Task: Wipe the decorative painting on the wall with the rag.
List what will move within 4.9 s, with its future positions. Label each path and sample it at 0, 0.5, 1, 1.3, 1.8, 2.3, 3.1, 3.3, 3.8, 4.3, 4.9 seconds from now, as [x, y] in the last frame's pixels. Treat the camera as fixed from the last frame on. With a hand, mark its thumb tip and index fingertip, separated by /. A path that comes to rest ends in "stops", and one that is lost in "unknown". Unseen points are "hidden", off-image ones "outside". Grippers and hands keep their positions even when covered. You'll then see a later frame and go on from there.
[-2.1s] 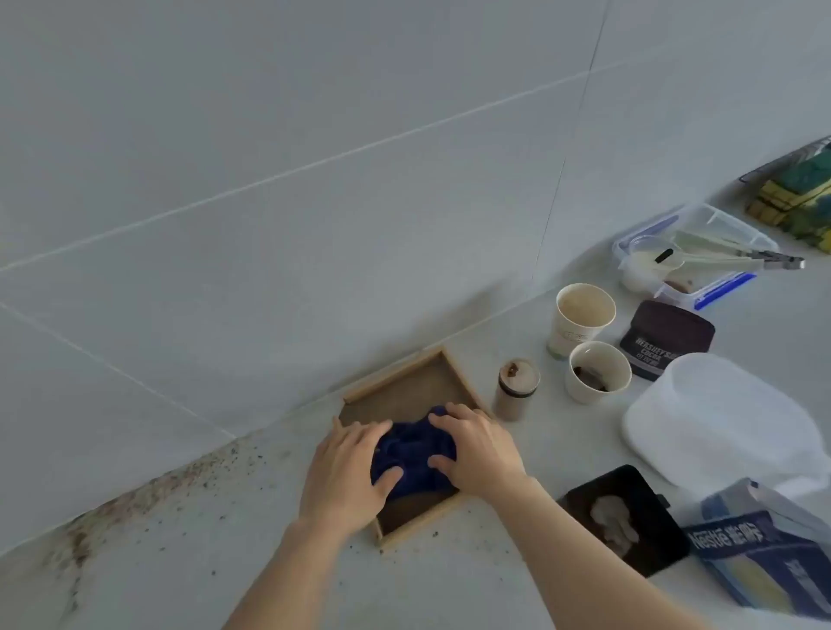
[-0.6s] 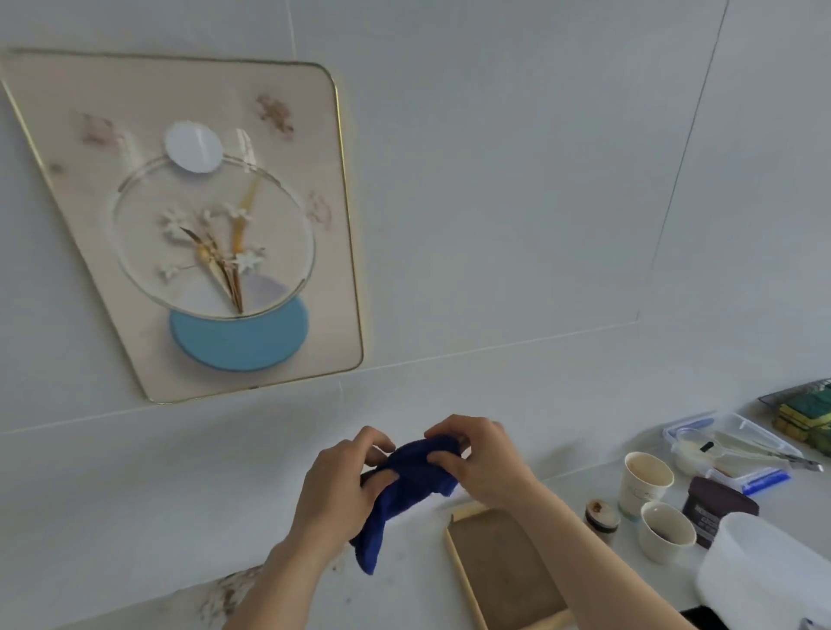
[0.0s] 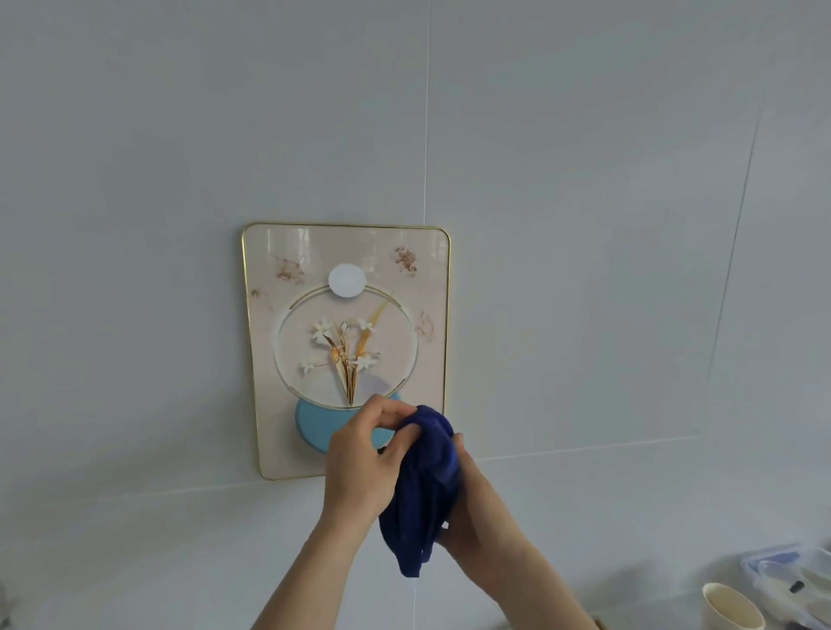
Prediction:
dark blue rag: [421, 487] [450, 439] [423, 294] [422, 306] [425, 322] [437, 362] [412, 252] [412, 255] [407, 259] [426, 254] [424, 317]
left hand: [415, 423]/[416, 416] [390, 428]/[389, 410] [389, 340]/[374, 298] [384, 336]/[374, 298] [384, 338]/[373, 298] stops
right hand: [444, 433]/[407, 454] [456, 403]/[451, 394] [423, 321]/[424, 282] [412, 318]/[416, 290] [416, 332]/[414, 313] [449, 377]/[427, 359] [413, 263]/[410, 234] [402, 264]/[402, 234] [397, 272]/[388, 251] [420, 259]/[416, 238] [422, 326]/[407, 313]

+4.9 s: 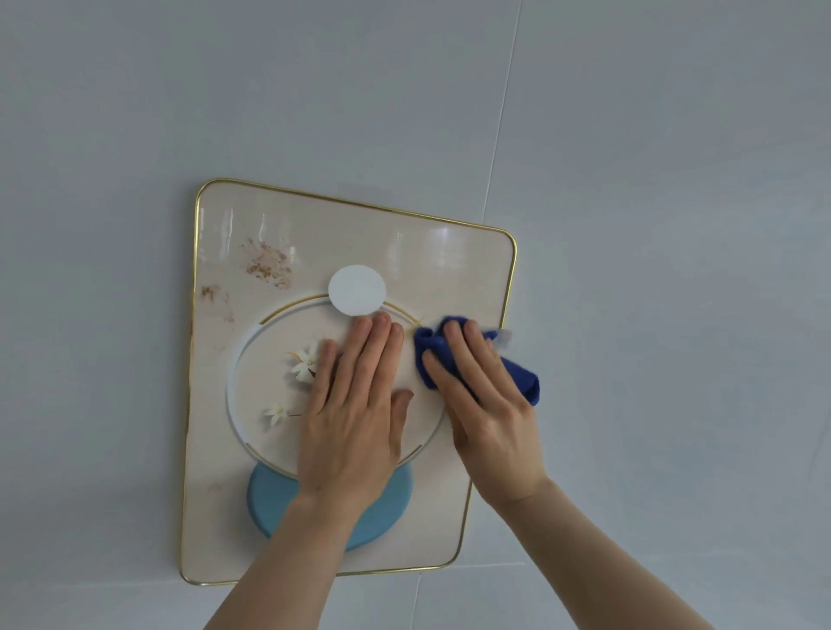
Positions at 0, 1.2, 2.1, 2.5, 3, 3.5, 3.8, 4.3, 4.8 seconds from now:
dark blue rag: [465, 360] [242, 358] [257, 460] [358, 458] [293, 236] [283, 251] [286, 278] [355, 338] [254, 274]
left hand: [398, 381]/[383, 323] [245, 523]/[169, 400] [230, 545]/[166, 410] [233, 549]/[169, 408] [246, 398]/[155, 308] [259, 400]/[185, 323] [257, 400]/[186, 324] [257, 401]/[182, 323] [260, 400]/[174, 324]
right hand: [461, 375]/[438, 349] [256, 389]/[238, 360] [238, 494]/[212, 482] [370, 472]/[331, 468] [296, 241]/[285, 201] [262, 274]/[243, 236] [283, 293]/[247, 266] [355, 365]/[320, 336] [225, 292]/[216, 247]

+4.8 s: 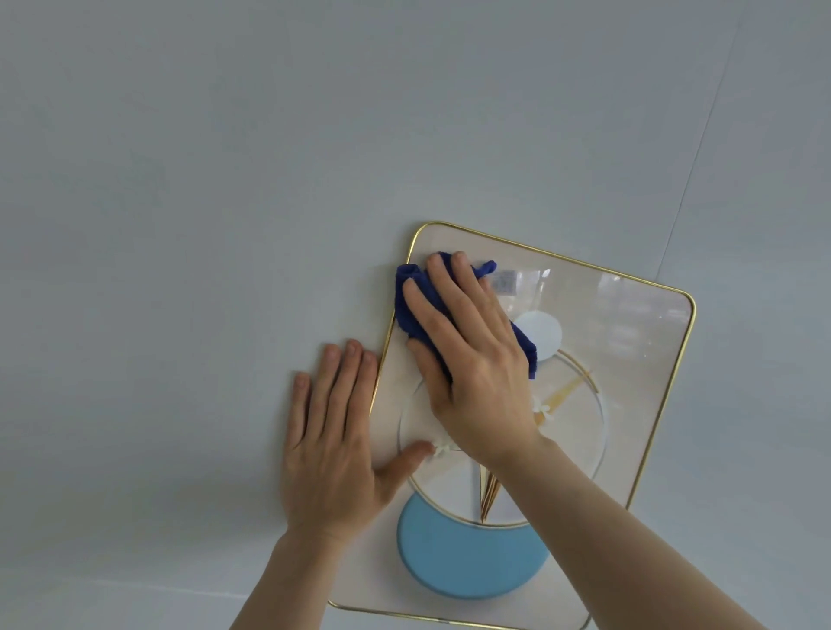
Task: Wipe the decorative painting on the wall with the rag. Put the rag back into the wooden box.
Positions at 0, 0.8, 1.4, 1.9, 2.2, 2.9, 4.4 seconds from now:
dark blue rag: [452, 312] [511, 408] [585, 322] [452, 412] [454, 508] [577, 517] outside
left hand: [423, 432]/[361, 349] [425, 432]/[356, 349] [421, 430]/[358, 349] [386, 428]/[370, 356] [376, 415]/[379, 359] [381, 418]/[379, 358] outside
right hand: [421, 326]/[420, 282] [504, 419]/[471, 404] [565, 321]/[575, 285] [424, 437]/[407, 388] [441, 525]/[407, 502] [585, 543]/[583, 487] outside

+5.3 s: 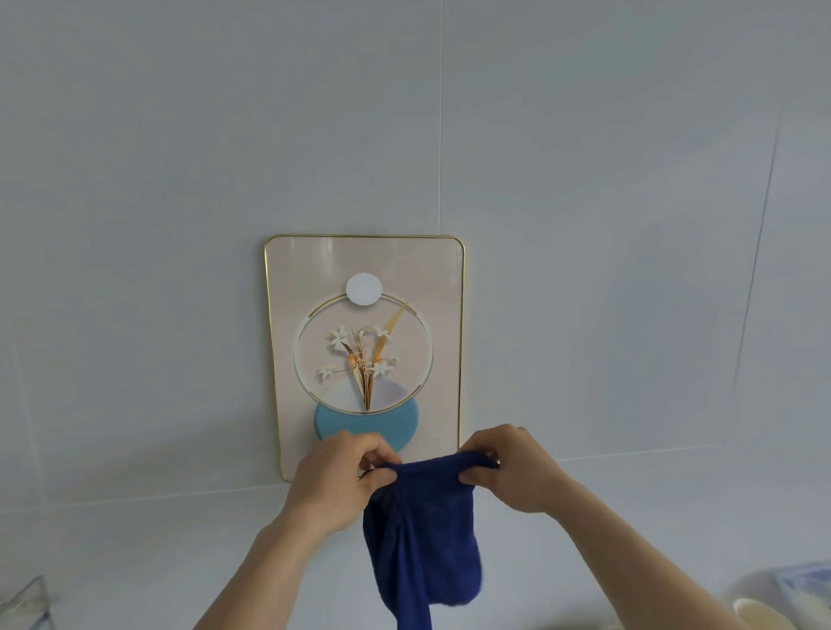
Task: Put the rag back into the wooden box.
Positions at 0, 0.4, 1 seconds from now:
dark blue rag: [423, 530] [478, 546] [619, 625]
left hand: [396, 469]/[399, 469] [450, 490]/[458, 490] [584, 582]/[592, 581]
right hand: [468, 472]/[459, 469] [524, 494]/[515, 489] [651, 586]/[634, 577]

